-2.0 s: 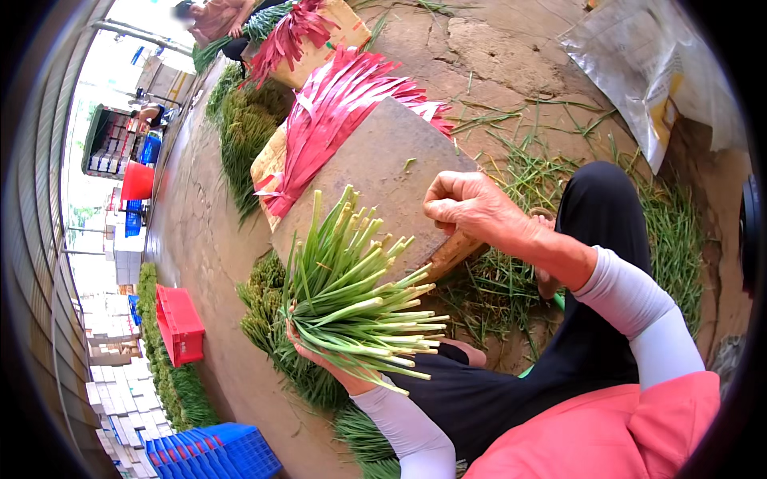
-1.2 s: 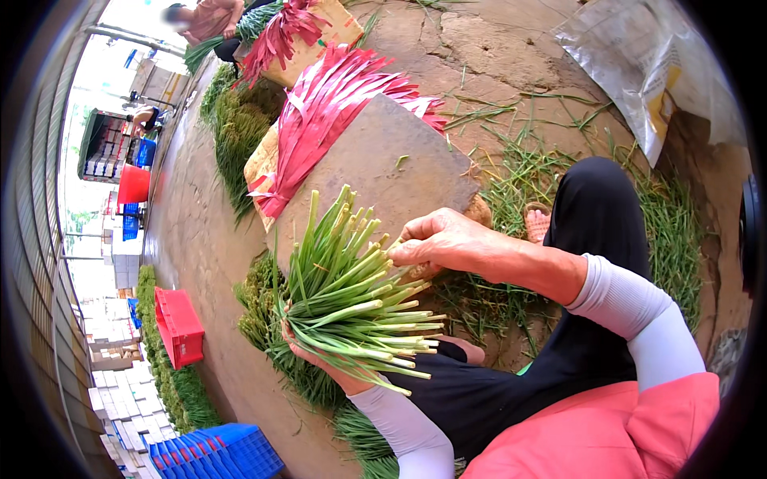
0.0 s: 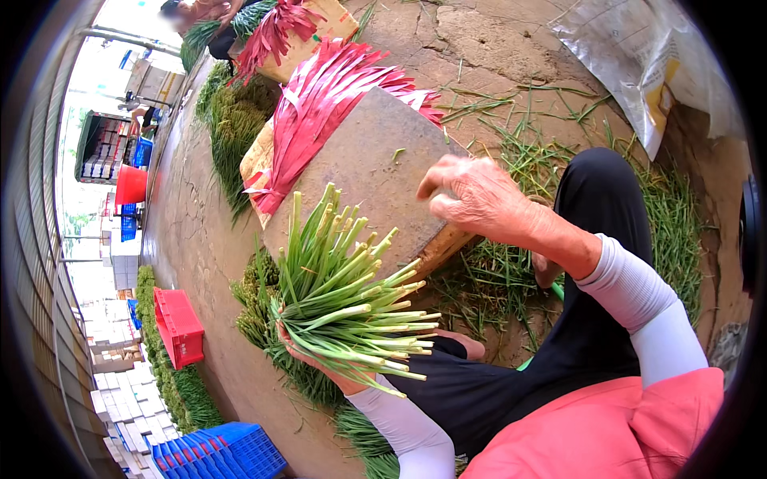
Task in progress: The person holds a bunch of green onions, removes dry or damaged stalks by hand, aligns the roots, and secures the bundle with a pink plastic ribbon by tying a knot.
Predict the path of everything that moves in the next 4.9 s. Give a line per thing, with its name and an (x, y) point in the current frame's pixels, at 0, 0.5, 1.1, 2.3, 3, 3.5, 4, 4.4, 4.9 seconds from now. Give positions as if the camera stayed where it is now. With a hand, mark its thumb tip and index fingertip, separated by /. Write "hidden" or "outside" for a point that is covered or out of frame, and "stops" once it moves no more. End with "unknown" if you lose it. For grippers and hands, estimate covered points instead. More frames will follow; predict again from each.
bunch of green onions: (333, 299) (341, 299) (339, 305) (351, 221) (347, 212) (341, 206) (346, 212) (343, 221) (358, 205)
left hand: (283, 319)/(287, 299) (275, 316)/(276, 297) (277, 316)/(271, 294) (296, 231)/(288, 230) (374, 288)/(376, 279) (401, 261)/(406, 257) (425, 264)/(426, 262) (403, 274)/(407, 266) (416, 273)/(409, 259)
right hand: (427, 208)/(422, 193) (397, 242)/(400, 234) (420, 208)/(411, 193) (393, 198)/(398, 170) (425, 243)/(430, 216) (425, 261)/(435, 230) (439, 260)/(451, 251) (427, 267)/(438, 260) (436, 273)/(439, 264)

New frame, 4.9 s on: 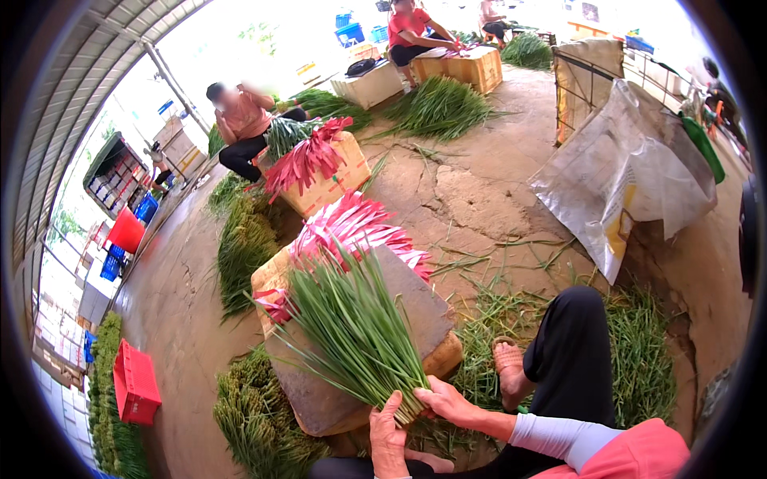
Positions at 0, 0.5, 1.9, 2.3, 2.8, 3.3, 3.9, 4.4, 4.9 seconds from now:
bunch of green onions: (357, 335) (357, 340) (374, 341) (351, 366) (338, 367) (346, 366) stops
left hand: (398, 393)/(392, 383) (397, 400)/(389, 386) (408, 401)/(407, 393) (398, 398)/(405, 387) (391, 411)/(406, 392) (401, 422)/(402, 397) (400, 428)/(402, 405) stops
right hand: (415, 392)/(417, 387) (413, 396)/(405, 389) (427, 381)/(426, 376) (432, 310)/(431, 303) (405, 433)/(398, 398) (401, 369)/(403, 356) (403, 370)/(404, 362) (409, 358)/(408, 351) (427, 367)/(427, 366)

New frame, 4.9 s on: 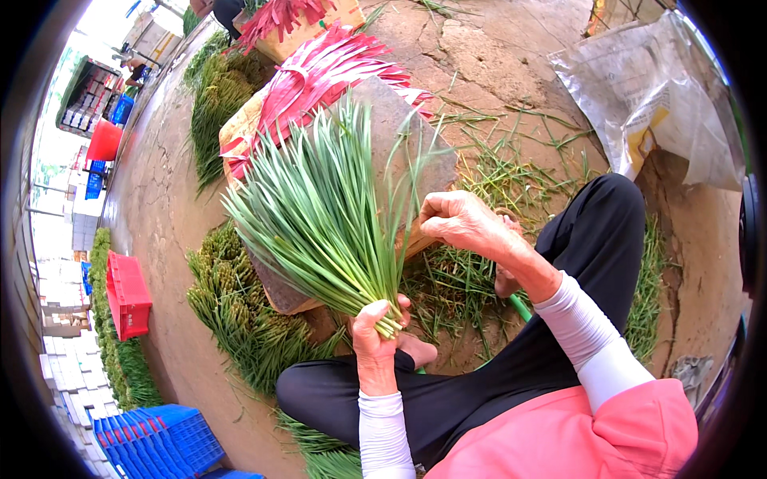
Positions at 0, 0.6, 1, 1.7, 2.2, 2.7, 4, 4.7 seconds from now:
bunch of green onions: (326, 218) (340, 216) (349, 208) (346, 206) (324, 216) (377, 199) (383, 200) (389, 188)
left hand: (381, 305)/(384, 280) (383, 306)/(389, 284) (391, 304)/(395, 283) (409, 304)/(406, 291) (373, 316)/(376, 276) (415, 301)/(361, 283) (409, 312)/(357, 279) (407, 313)/(358, 272)
right hand: (424, 228)/(423, 227) (407, 234)/(413, 237) (534, 143)/(542, 134) (367, 223)/(372, 216) (508, 166)/(508, 152) (385, 293)/(375, 276) (389, 137)/(381, 134) (456, 86)/(459, 85)

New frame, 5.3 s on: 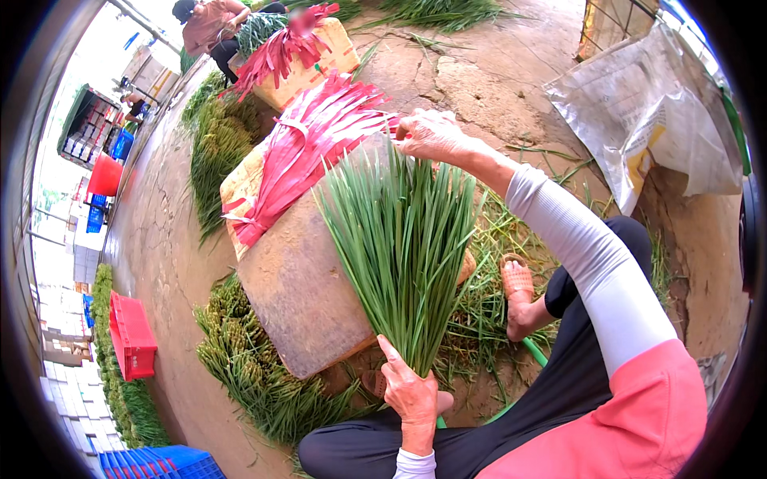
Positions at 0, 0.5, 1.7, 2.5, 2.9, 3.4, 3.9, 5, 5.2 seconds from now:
bunch of green onions: (401, 251) (398, 255) (400, 248) (400, 262) (396, 257) (414, 272) (245, 222) (224, 173) (211, 186)
left hand: (425, 372)/(376, 339) (423, 372)/(373, 339) (424, 373)/(375, 339) (425, 371)/(375, 337) (423, 372)/(373, 335) (440, 378)/(395, 343) (391, 337)/(341, 296) (315, 193)/(251, 170) (283, 188)/(249, 180)
right hand: (405, 144)/(401, 140) (418, 131)/(419, 123) (448, 114)/(450, 112) (365, 219)/(365, 211) (432, 151)/(422, 142) (428, 345)/(403, 351) (229, 242)/(217, 187) (234, 184)/(247, 172) (205, 192)/(229, 167)

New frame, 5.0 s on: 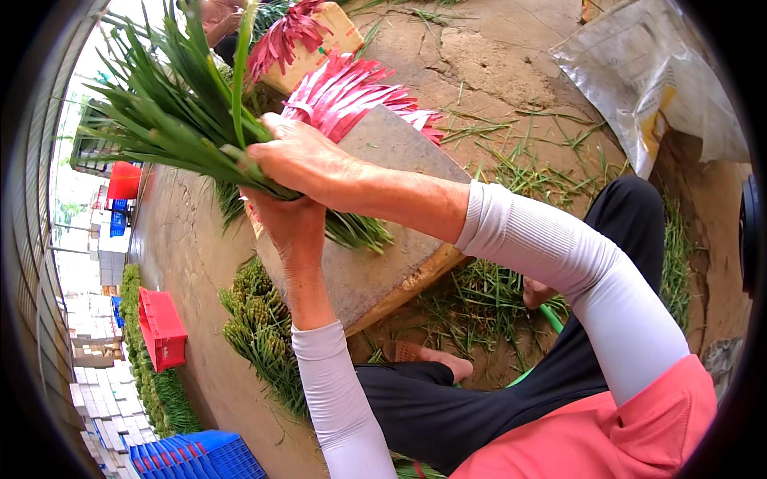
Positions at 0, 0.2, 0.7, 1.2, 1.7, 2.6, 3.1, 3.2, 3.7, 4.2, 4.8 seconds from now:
bunch of green onions: (234, 150) (222, 162) (299, 291) (316, 314) (321, 302) (304, 312) (309, 309) (307, 317) (309, 350) (306, 371) (305, 368)
left hand: (320, 160)/(260, 145) (289, 158)/(258, 155) (251, 286)/(244, 285) (273, 316)/(268, 315) (258, 325)/(260, 318) (253, 341)/(256, 337) (253, 338)/(255, 326) (251, 346)/(250, 330) (249, 374)/(225, 336) (270, 387)/(225, 341) (270, 383)/(232, 330)
right hand: (243, 158)/(256, 148) (216, 165)/(238, 144) (409, 261)/(413, 245) (418, 245)/(424, 238) (420, 290)/(400, 251) (441, 281)/(437, 285) (397, 313)/(395, 309) (426, 286)/(422, 292) (446, 271)/(439, 264) (399, 314)/(394, 305) (460, 214)/(459, 190)

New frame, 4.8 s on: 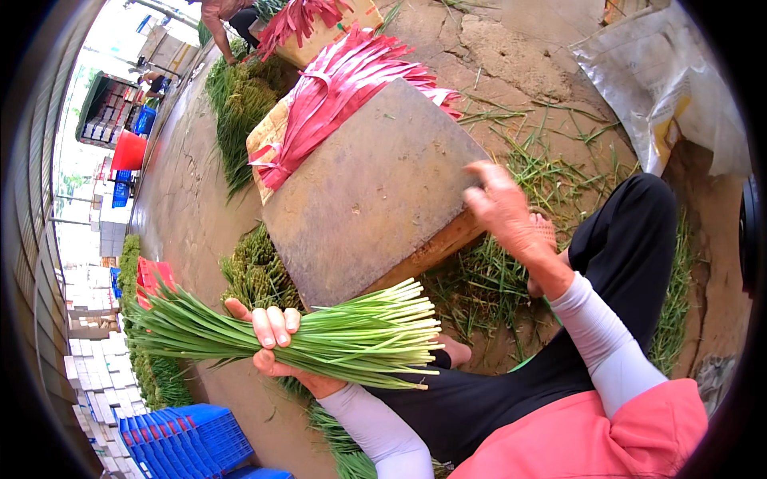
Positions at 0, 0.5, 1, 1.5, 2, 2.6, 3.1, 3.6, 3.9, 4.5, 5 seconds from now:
bunch of green onions: (306, 338) (302, 241) (295, 244) (292, 221) (293, 208) (279, 240) (255, 302) (257, 301) (257, 295) (255, 285) (293, 231)
pink plastic ribbon: hidden hidden (314, 74) (314, 74) (313, 79) (399, 28) (341, 260) (371, 191) (365, 180) (372, 207) (375, 194)
left hand: (268, 352)/(232, 295) (311, 227)/(298, 198) (290, 225)/(286, 206) (268, 201)/(275, 180) (271, 190)/(277, 188) (242, 220)/(246, 204) (224, 289)/(226, 260) (233, 290)/(233, 261) (237, 283)/(236, 255) (245, 281)/(245, 248) (287, 210)/(289, 194)
right hand: (473, 192)/(473, 168) (357, 312)/(358, 242) (357, 203)/(356, 198) (376, 77)/(376, 77) (343, 80)/(346, 84) outside (377, 245)/(342, 227) (421, 157)/(410, 129) (359, 212)/(336, 191) (332, 237)/(314, 223) (369, 206)/(364, 210)

